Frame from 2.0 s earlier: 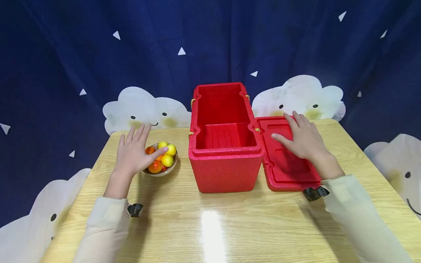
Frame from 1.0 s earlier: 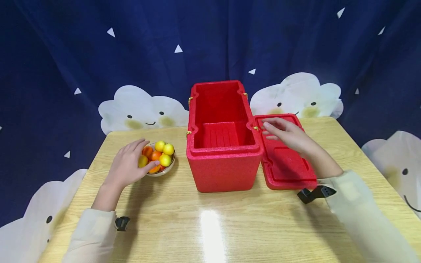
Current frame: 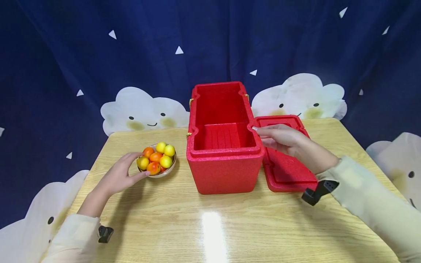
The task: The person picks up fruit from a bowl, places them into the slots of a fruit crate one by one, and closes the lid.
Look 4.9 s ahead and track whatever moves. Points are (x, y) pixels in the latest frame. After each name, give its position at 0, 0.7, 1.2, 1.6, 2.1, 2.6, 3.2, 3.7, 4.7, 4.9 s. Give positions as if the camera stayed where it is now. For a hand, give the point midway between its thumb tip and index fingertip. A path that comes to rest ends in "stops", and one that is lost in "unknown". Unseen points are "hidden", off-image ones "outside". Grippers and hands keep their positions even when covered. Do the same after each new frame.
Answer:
small yellow fruit: (143, 163) (143, 163) (143, 162) (143, 163) (143, 164) (142, 163) (139, 159) (148, 147) (169, 120) (173, 114)
left hand: (149, 164) (145, 161) (146, 160) (147, 160) (147, 161) (146, 161) (144, 156) (151, 144) (171, 117) (177, 111)

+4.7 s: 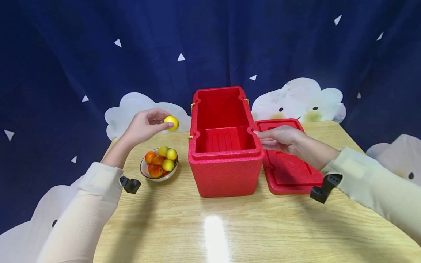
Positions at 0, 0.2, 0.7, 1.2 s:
small yellow fruit: (171, 123) (176, 117) (194, 98) (211, 78)
left hand: (174, 121) (179, 115) (196, 95) (212, 76)

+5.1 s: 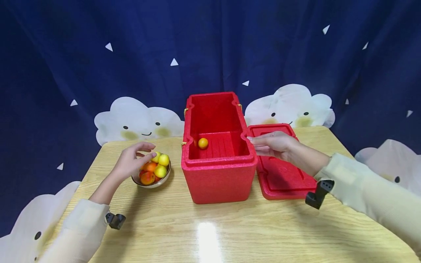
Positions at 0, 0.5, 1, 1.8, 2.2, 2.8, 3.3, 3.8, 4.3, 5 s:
small orange fruit: (142, 163) (142, 163) (142, 163) (143, 163) (144, 163) (141, 162) (141, 157) (151, 153) (159, 147) (163, 137)
left hand: (157, 150) (144, 160) (144, 162) (146, 163) (146, 163) (144, 161) (144, 157) (153, 152) (161, 147) (166, 138)

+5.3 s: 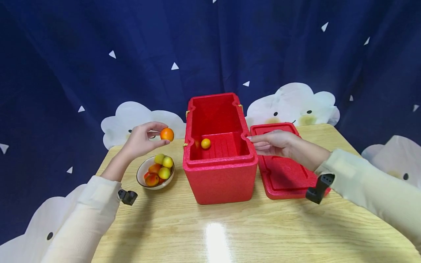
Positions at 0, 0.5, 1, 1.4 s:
small orange fruit: (167, 134) (175, 122) (190, 111) (202, 104)
left hand: (170, 135) (178, 123) (193, 112) (205, 104)

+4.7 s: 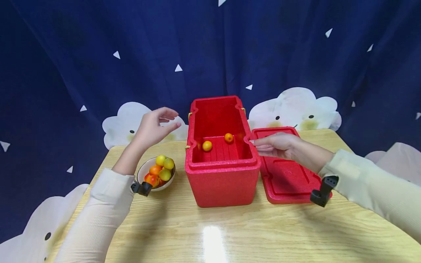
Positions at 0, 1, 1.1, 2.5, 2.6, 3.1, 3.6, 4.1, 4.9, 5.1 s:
red-orange peach-like fruit: (153, 181) (153, 181) (153, 181) (153, 176) (153, 175) (162, 169) (170, 161) (173, 151) (169, 133) (169, 130)
left hand: (180, 120) (157, 172) (157, 175) (156, 174) (156, 172) (166, 167) (174, 160) (176, 150) (172, 132) (172, 129)

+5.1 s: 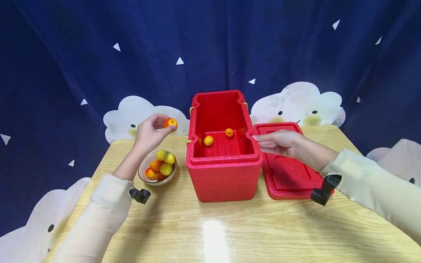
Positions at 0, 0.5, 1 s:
red-orange peach-like fruit: (170, 125) (172, 113) (181, 107)
left hand: (173, 124) (174, 113) (184, 105)

